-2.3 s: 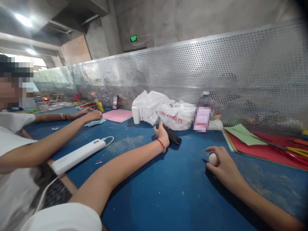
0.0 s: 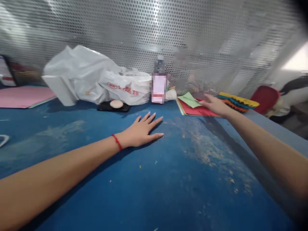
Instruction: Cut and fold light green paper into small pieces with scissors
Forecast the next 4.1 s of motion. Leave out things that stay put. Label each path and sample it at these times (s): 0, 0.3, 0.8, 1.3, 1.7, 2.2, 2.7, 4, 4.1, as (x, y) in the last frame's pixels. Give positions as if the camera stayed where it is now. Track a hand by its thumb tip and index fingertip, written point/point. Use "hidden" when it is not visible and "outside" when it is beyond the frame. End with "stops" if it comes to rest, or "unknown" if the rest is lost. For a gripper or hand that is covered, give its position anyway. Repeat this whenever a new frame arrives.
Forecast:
stack of colored paper: (198, 108) (198, 108) (198, 108) (202, 106) (202, 106) (204, 107) (205, 109) stops
left hand: (159, 133)/(161, 117) (166, 135)/(166, 121) unknown
right hand: (198, 103)/(200, 96) (192, 113)/(192, 107) (192, 113)/(193, 107) (197, 111)/(196, 107) (198, 109)/(195, 108) (199, 110)/(196, 108) (200, 109)/(199, 109) (196, 110)/(193, 108) (196, 110)/(192, 108)

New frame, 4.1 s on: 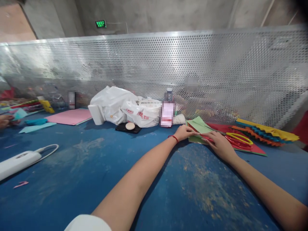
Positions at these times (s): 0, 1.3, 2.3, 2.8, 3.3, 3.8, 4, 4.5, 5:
left hand: (199, 133)/(195, 135) (198, 135)/(195, 135) (200, 126)/(195, 132) (196, 130)/(199, 128) (196, 135)/(197, 128) (197, 128)/(199, 123) (197, 131)/(200, 123) (199, 129)/(198, 132) (196, 132)/(192, 130)
right hand: (204, 139)/(200, 136) (205, 140)/(201, 139) (206, 138)/(205, 136) (209, 134)/(206, 135) (213, 136)/(207, 130) (206, 136)/(205, 133) (211, 133)/(209, 132) (211, 131)/(211, 132) (216, 138)/(208, 133)

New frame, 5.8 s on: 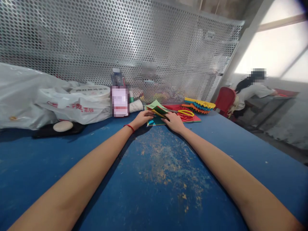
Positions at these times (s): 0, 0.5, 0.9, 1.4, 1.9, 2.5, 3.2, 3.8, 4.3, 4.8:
larger light green paper sheet: (156, 105) (156, 105) (156, 105) (156, 105) (157, 109) (151, 119) (154, 123) (143, 122) (143, 125) (134, 124)
left hand: (155, 115)/(155, 115) (161, 126)/(163, 120) (157, 122)/(159, 120) (157, 122)/(152, 122) (159, 120)/(158, 118) unknown
right hand: (161, 117)/(163, 117) (170, 115)/(164, 107) (169, 116)/(167, 113) (162, 118)/(165, 116) (166, 119)/(162, 116) (155, 131)/(150, 130) (167, 116)/(163, 112) (164, 121)/(157, 118) (157, 121)/(153, 113) (155, 123)/(156, 123)

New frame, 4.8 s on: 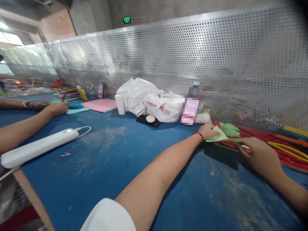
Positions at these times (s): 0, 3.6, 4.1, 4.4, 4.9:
larger light green paper sheet: (218, 135) (207, 130) (207, 129) (208, 130) (210, 150)
smaller light green paper sheet: hidden (235, 126) (232, 129) (233, 129) (222, 126)
left hand: (222, 134)/(219, 132) (209, 112)/(208, 113) (209, 112)/(209, 112) (211, 112)/(210, 113) (204, 153)/(214, 148)
right hand: (236, 143)/(234, 142) (230, 135)/(232, 131) (231, 135)/(235, 133) (229, 138)/(232, 133) (237, 137)/(240, 133)

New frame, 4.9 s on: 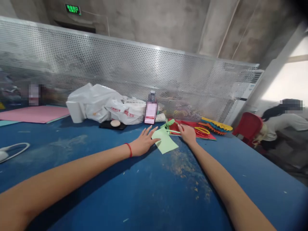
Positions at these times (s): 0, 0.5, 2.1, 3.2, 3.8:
larger light green paper sheet: (164, 141) (149, 138) stops
smaller light green paper sheet: (170, 123) (187, 123) (176, 129) (144, 162) (144, 168)
left hand: (156, 141)/(162, 136) (161, 157)/(161, 162) outside (141, 188)/(135, 181) unknown
right hand: (178, 128)/(180, 125) (189, 127)/(192, 125) (180, 131)/(179, 129) (150, 173)/(145, 175) (150, 183)/(147, 188)

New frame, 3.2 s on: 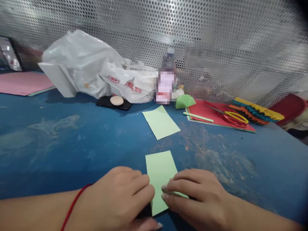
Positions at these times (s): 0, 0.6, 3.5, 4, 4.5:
smaller light green paper sheet: (163, 178) (163, 189) hidden hidden (168, 192)
right hand: (175, 201)/(164, 200) (176, 223)/(169, 225) (181, 160)/(177, 159) (186, 158)/(178, 156) (174, 188)/(157, 162)

